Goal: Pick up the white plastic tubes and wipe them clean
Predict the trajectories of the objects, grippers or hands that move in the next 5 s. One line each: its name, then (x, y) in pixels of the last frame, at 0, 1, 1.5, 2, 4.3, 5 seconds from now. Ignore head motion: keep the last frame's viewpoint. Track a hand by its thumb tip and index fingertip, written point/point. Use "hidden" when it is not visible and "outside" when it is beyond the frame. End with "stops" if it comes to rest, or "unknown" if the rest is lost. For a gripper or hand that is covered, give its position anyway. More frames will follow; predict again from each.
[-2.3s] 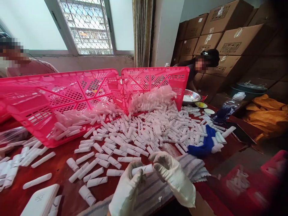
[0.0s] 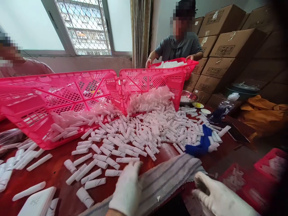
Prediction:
white plastic tube: (127, 160) (156, 162) (156, 170) (152, 174) hidden hidden
white plastic tube: hidden hidden hidden hidden (126, 154) (147, 166)
left hand: (144, 175)/(145, 166) (155, 168)/(157, 161) (155, 180)/(155, 177) (156, 177)/(155, 179) (127, 153)/(123, 150) (146, 169)/(144, 165)
right hand: (186, 184)/(190, 186) (163, 151)/(163, 153) (161, 150)/(162, 158) (159, 160)/(156, 160) (146, 150)/(148, 150) (155, 152)/(154, 153)

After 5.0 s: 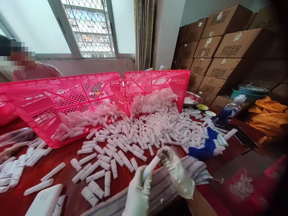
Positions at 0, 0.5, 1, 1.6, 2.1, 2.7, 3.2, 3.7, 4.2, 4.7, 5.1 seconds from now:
white plastic tube: (135, 164) (135, 164) (136, 168) (147, 168) (151, 163) (149, 170) (155, 178) hidden hidden hidden hidden
white plastic tube: hidden hidden hidden (135, 160) (135, 160) (135, 160) (135, 160) (136, 161) (139, 160) (148, 150) (144, 159)
left hand: (150, 171)/(148, 167) (151, 176)/(150, 169) (137, 164)/(138, 159) (152, 173)/(151, 169) (150, 171)/(149, 184) (149, 173)/(151, 178) (150, 172)/(157, 191) (132, 161)/(138, 159) (140, 163)/(141, 156) (144, 160)/(143, 153) (146, 166)/(146, 164)
right hand: (159, 153)/(157, 155) (153, 159)/(153, 164) (161, 153)/(160, 148) (157, 149)/(159, 146) (154, 152)/(154, 155) (150, 159)/(153, 165) (159, 167)/(157, 172) (183, 158)/(182, 158) (162, 152)/(159, 145) (151, 141)/(156, 137) (150, 149)/(149, 147)

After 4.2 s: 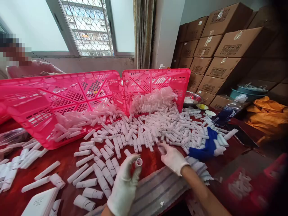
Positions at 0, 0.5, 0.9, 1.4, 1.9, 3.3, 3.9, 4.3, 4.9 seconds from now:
white plastic tube: (138, 163) (148, 153) (143, 162) (145, 171) hidden hidden hidden hidden hidden
white plastic tube: hidden hidden hidden (129, 159) (134, 158) (155, 177) (153, 174) (162, 186) hidden
left hand: (140, 166)/(140, 158) (143, 162)/(142, 155) (145, 169)/(146, 166) (151, 172)/(153, 182) (130, 157)/(137, 156) (156, 181)/(156, 174) (150, 180)/(150, 171) (161, 188)/(164, 205) (144, 172)/(148, 165)
right hand: (162, 153)/(159, 146) (151, 143)/(156, 139) (150, 151)/(149, 149) (150, 161)/(148, 165) unknown

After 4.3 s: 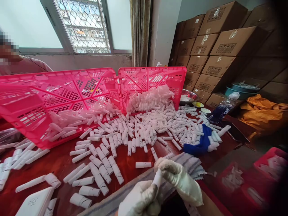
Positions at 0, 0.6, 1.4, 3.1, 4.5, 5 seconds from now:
white plastic tube: (143, 165) (145, 165) (156, 174) hidden hidden hidden
left hand: (156, 183)/(159, 199) (141, 169)/(144, 162) (154, 178)/(152, 170) (135, 155)/(130, 150) (135, 157)/(140, 152) (132, 157)/(135, 156)
right hand: (161, 173)/(161, 178) (194, 170)/(194, 172) (156, 159)/(153, 162) (154, 155)/(151, 150) unknown

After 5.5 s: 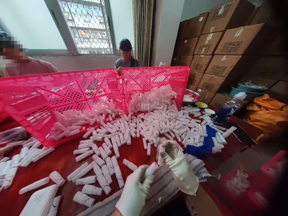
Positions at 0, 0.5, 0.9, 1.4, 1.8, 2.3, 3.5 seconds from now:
white plastic tube: (130, 164) (130, 164) (130, 164) (127, 174) (140, 159) (147, 167) (153, 172)
left hand: (153, 175)/(153, 170) (152, 173)/(151, 175) (151, 172)/(152, 171) (125, 176)/(131, 169) (142, 164)/(143, 157) (147, 163)/(147, 164) (147, 170)/(150, 185)

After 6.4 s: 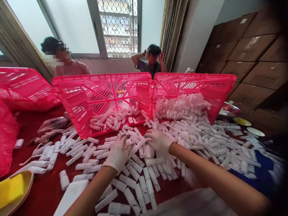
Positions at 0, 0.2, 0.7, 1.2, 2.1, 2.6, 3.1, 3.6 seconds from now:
white plastic tube: hidden hidden hidden (175, 196) outside outside outside outside
left hand: (130, 144)/(128, 137) (139, 168)/(138, 159) (166, 193)/(171, 183) (182, 190)/(178, 181) outside outside outside outside/(201, 215)
right hand: (148, 140)/(147, 138) (190, 148)/(186, 146) (203, 169)/(198, 164) (201, 195)/(199, 187) (200, 199)/(191, 191) (203, 208)/(201, 199) (213, 200)/(204, 197) (218, 201)/(219, 210)

